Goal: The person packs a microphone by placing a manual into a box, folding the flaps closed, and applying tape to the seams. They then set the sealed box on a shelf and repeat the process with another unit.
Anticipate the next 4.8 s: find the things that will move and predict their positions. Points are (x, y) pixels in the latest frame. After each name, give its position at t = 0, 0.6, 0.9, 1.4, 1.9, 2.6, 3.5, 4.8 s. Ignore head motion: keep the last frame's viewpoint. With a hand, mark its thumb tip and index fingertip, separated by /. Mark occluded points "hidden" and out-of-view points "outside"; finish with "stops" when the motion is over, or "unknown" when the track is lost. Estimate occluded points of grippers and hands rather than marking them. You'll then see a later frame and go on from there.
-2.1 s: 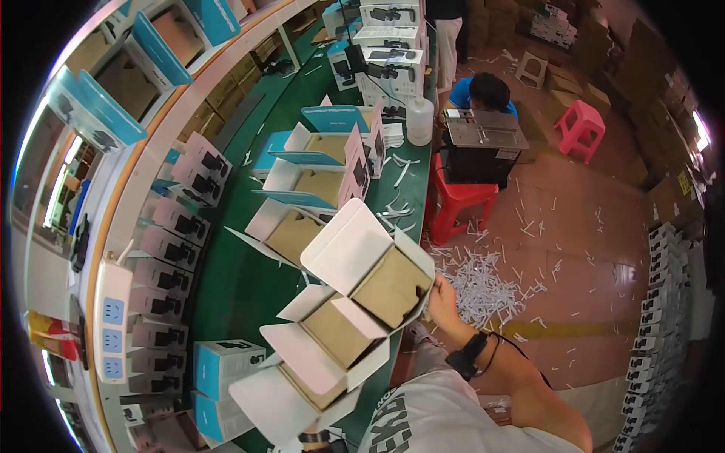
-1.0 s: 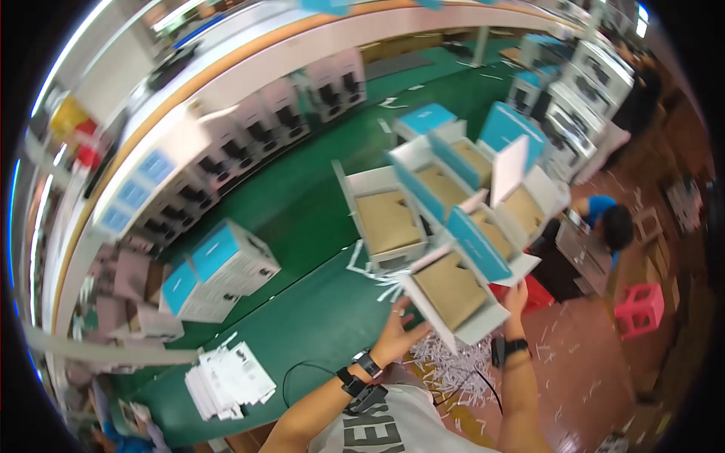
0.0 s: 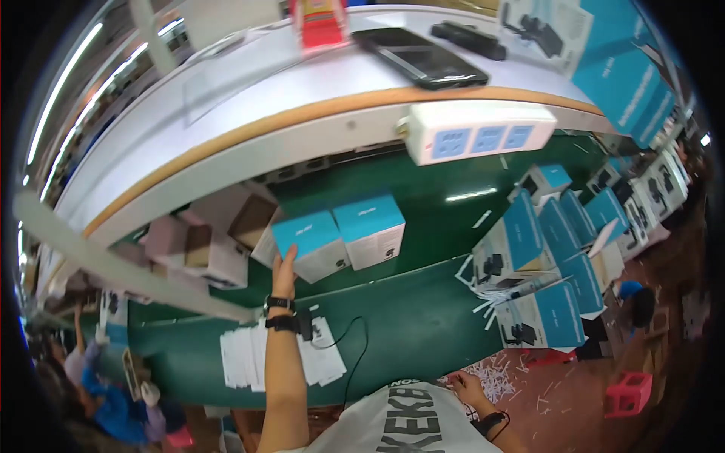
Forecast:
closed teal and white box: (312, 246) (498, 178) (504, 207) stops
closed teal and white box: (370, 230) (527, 165) (544, 174) (544, 174) hidden hidden hidden hidden
teal and white microphone box: (249, 221) (249, 221) (249, 221) (303, 250) (424, 306) (390, 324) (390, 324) (389, 317)
white folded manual: hidden hidden hidden hidden (313, 359) (293, 351) hidden hidden
small yellow-handled tool: hidden hidden hidden hidden (457, 354) (450, 379) (457, 382) (431, 306)
left hand: (294, 247)/(295, 242) (478, 173)/(465, 177) (424, 202)/(414, 176) (316, 278)/(316, 265) (335, 410)/(328, 398) (314, 358)/(304, 360) (358, 354)/(346, 354) (418, 349)/(408, 314)
right hand: (457, 379)/(451, 377) (495, 373)/(491, 371) (483, 375)/(479, 375) (422, 336)/(423, 322) (449, 322)/(453, 317) (447, 356)/(445, 348) (452, 362)/(446, 359) (426, 311)/(429, 304)

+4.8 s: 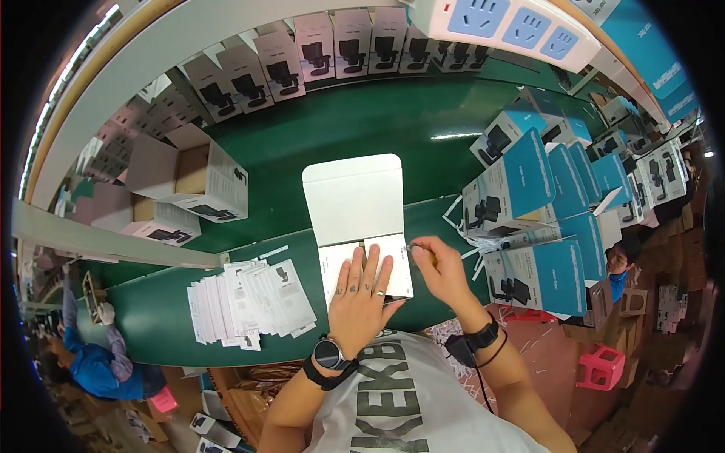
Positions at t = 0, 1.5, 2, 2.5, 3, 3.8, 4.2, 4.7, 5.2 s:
teal and white microphone box: (362, 260) (360, 271) (361, 268) (362, 265) (356, 287) (356, 294) (370, 277) (366, 266) (370, 260)
small yellow-handled tool: (417, 249) (369, 264) (318, 287) (458, 237) (395, 300) (413, 278) (428, 317) (423, 313) (408, 304)
white tape backing strip: hidden hidden hidden hidden (374, 294) (412, 275) (430, 254) stops
left hand: (400, 303)/(389, 258) (381, 319)/(375, 289) (369, 330)/(368, 314) (371, 325)/(377, 285) (357, 321)/(354, 302) (353, 327)/(344, 292) (347, 317)/(345, 289) (346, 309)/(343, 285) (386, 302)/(381, 253)
right hand: (411, 256)/(415, 246) (376, 266)/(372, 253) (314, 284)/(310, 278) (446, 243)/(458, 218) (379, 307)/(381, 301) (392, 282)/(392, 259) (404, 321)/(410, 295) (413, 301)/(414, 282) (401, 297)/(399, 281)

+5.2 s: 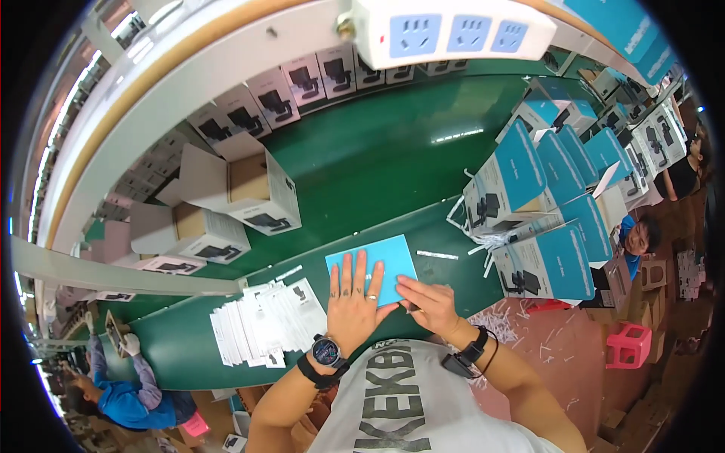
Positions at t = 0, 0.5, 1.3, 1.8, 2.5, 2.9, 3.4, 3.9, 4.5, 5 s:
teal and white microphone box: (372, 272) (406, 203) (410, 159) stops
teal and white microphone box: (256, 189) (256, 189) (260, 209) (382, 285) (368, 292) (368, 292) (366, 277) (364, 279) (362, 282) (358, 284)
white folded manual: hidden hidden (300, 323) (300, 323) (317, 335) hidden hidden hidden hidden hidden
small yellow-handled tool: (412, 308) (479, 291) (449, 317) (447, 328) (444, 342) (452, 337) (424, 276) (429, 256) (445, 253) (338, 280)
left hand: (392, 308)/(380, 264) (412, 219)/(393, 174) (262, 245)/(258, 242) (292, 332)/(271, 332) (310, 343)/(296, 319) (338, 320)/(306, 293) (399, 315)/(376, 272) unknown
right hand: (405, 302)/(400, 288) (469, 280)/(464, 271) (437, 297)/(433, 291) (417, 288)/(421, 271) (433, 328)/(428, 323) (441, 324)/(436, 323) (408, 276)/(411, 264) (416, 259)/(419, 252) (440, 254)/(444, 243) (333, 286)/(333, 279)

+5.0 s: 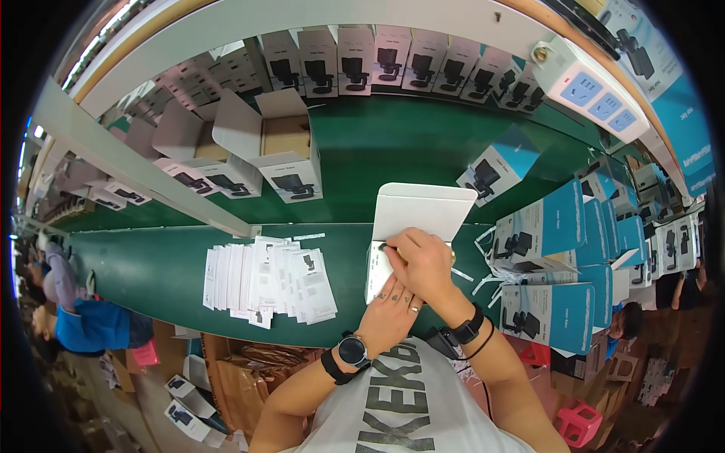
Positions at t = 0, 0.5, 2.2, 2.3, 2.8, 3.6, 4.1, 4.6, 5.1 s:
teal and white microphone box: (410, 260) (414, 265) (424, 279) (429, 274) (430, 258) (432, 245) (475, 225) (528, 162) (511, 167)
teal and white microphone box: (288, 155) (288, 155) (288, 155) (288, 155) (288, 155) (288, 155) (288, 155) (288, 155) (381, 190)
small yellow-handled tool: (397, 249) (489, 268) (521, 273) (483, 316) (469, 306) (451, 299) (491, 286) (473, 350) (475, 295)
white tape backing strip: (375, 270) (466, 264) hidden hidden hidden hidden hidden hidden hidden
left hand: (411, 311)/(419, 290) (412, 309)/(425, 281) (400, 300)/(395, 265) (404, 303)/(398, 262) (389, 297)/(396, 269) (439, 289)/(456, 250) (451, 258)/(457, 203) (506, 183)/(507, 153) (363, 236)/(381, 223)
right hand: (389, 253)/(393, 247) (476, 269)/(481, 251) (495, 280)/(508, 251) (458, 320)/(468, 287) (452, 295)/(462, 284) (447, 291)/(448, 278) (480, 273)/(484, 265) (481, 331)/(475, 326) (468, 280)/(472, 261)

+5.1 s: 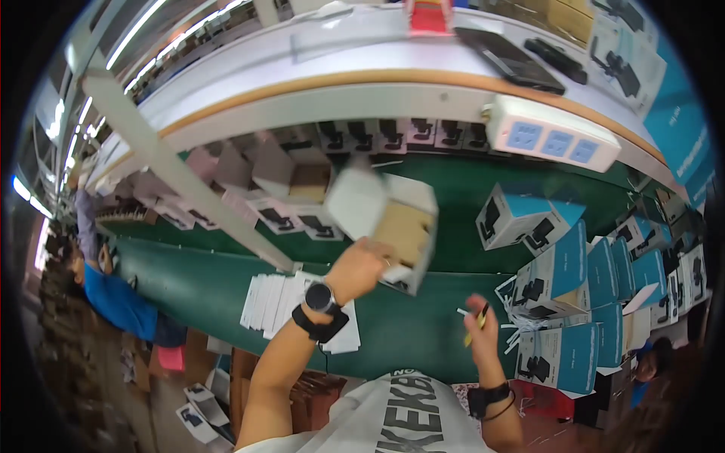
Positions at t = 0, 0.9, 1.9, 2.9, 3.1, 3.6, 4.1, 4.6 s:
teal and white microphone box: (397, 234) (422, 310) (420, 302) stops
small yellow-handled tool: (473, 328) (459, 369) (459, 317) (496, 305) (441, 295) (394, 286) (443, 298) (436, 303)
white tape backing strip: hidden hidden hidden hidden hidden (380, 300) (384, 303) (407, 311)
left hand: (379, 268)/(393, 259) (300, 306)/(306, 274) (433, 338)/(438, 297) (428, 336)/(430, 302) (423, 337)/(428, 310) (409, 339)/(419, 320) (410, 340)/(419, 320) (411, 343)/(426, 315)
right hand: (468, 315)/(474, 299) (455, 354)/(457, 348) (448, 312)/(456, 300) (482, 303)/(489, 298) (444, 299)/(446, 291) (394, 287)/(394, 285) (432, 301)/(434, 288) (421, 307)/(423, 293)

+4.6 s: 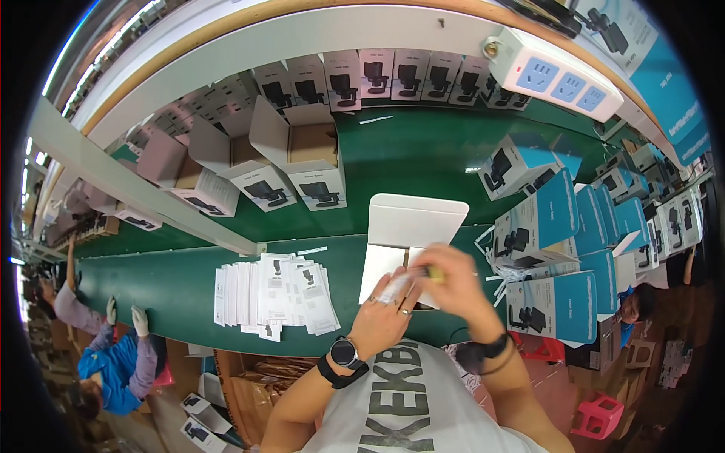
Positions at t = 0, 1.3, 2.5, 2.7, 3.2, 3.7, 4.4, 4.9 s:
teal and white microphone box: (404, 266) (405, 277) (412, 267) (413, 269) (418, 266) (420, 260) (537, 179) (546, 151)
small yellow-handled tool: (431, 273) (399, 289) (459, 314) (457, 316) (447, 309) (451, 302) (520, 323) (503, 354)
left hand: (405, 319)/(417, 285) (405, 321)/(406, 300) (393, 302)/(395, 282) (384, 307)/(389, 284) (412, 306)/(418, 268) (429, 298)/(437, 258) (515, 186)/(504, 145) (525, 154)/(515, 126)
right hand: (414, 280)/(414, 263) (391, 311)/(389, 299) (447, 306)/(449, 286) (444, 307)/(447, 287) (444, 303)/(443, 286) (446, 298)/(445, 285) (516, 311)/(510, 308) (499, 351)/(491, 353)

